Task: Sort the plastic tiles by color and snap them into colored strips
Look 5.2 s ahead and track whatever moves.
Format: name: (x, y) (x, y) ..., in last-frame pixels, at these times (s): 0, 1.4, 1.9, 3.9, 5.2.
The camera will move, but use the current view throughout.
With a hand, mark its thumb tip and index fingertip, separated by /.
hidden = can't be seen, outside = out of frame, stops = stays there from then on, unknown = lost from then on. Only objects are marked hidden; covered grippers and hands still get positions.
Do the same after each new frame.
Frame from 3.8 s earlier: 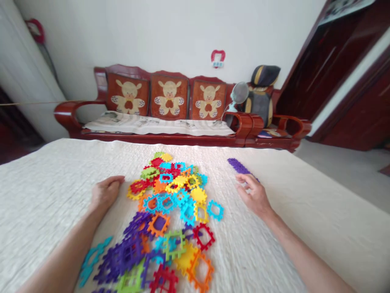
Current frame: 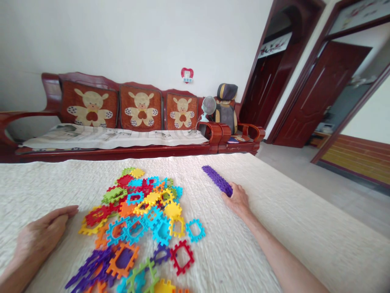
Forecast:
purple square lattice tile: (227, 189) (213, 201) (213, 201) hidden hidden
purple square toothed tile: outside outside outside (229, 191) (225, 198)
right hand: (224, 192)/(229, 184) (112, 278)/(94, 279) outside (228, 195)/(229, 184) (202, 203)/(199, 192)

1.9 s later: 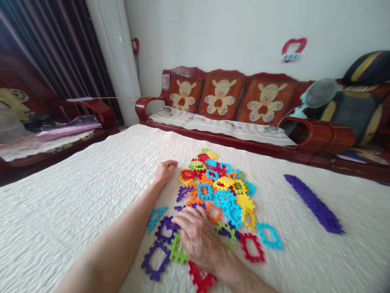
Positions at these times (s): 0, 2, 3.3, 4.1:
purple square toothed tile: (177, 222) (338, 226) (336, 231) hidden
right hand: (181, 230)/(171, 224) (332, 229)/(339, 217) (287, 215)/(286, 202) (311, 202)/(327, 200)

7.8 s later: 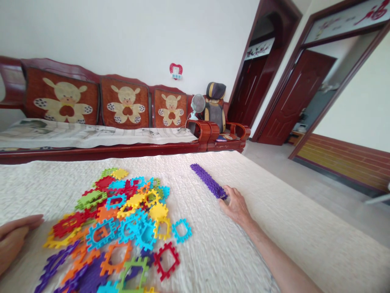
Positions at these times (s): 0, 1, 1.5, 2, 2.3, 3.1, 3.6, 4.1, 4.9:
solid purple gear tile: (91, 277) (91, 277) (91, 277) (91, 277) (91, 277) (94, 280) (87, 280) (87, 258) (219, 192)
right hand: (222, 199)/(223, 187) (221, 198)/(224, 184) (217, 198)/(219, 187) (221, 199)/(220, 189) (209, 209)/(204, 201) outside/(96, 267) outside/(91, 260) (96, 273)/(85, 245) (218, 198)/(220, 185)

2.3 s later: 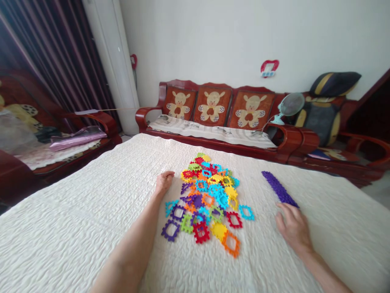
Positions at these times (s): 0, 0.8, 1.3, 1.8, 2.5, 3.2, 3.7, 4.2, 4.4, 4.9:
solid purple gear tile: (197, 200) (199, 203) (197, 200) (202, 190) (293, 204) (294, 210) stops
right hand: (277, 212)/(273, 203) (198, 210)/(200, 198) (195, 208)/(198, 194) (204, 199)/(202, 185) (290, 209)/(297, 200) (294, 217)/(300, 206) (293, 216)/(299, 204) (293, 216)/(298, 205) (292, 214)/(300, 204) (235, 214)/(229, 212)

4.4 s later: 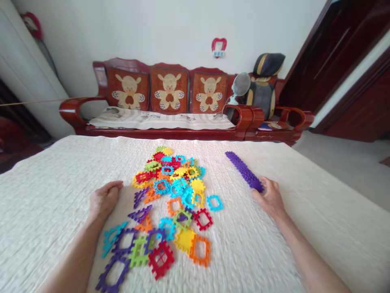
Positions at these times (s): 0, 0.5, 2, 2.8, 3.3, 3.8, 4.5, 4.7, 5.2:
purple open frame tile: (155, 240) (155, 240) (184, 206) (260, 189) (261, 189) (258, 189) (257, 194) stops
right hand: (255, 189)/(261, 177) (201, 215)/(195, 214) (184, 202)/(178, 198) (264, 187)/(263, 185) (262, 187)/(265, 183) (255, 190)/(261, 182) (186, 209)/(180, 207) (156, 220)/(147, 217) (128, 253)/(121, 241)

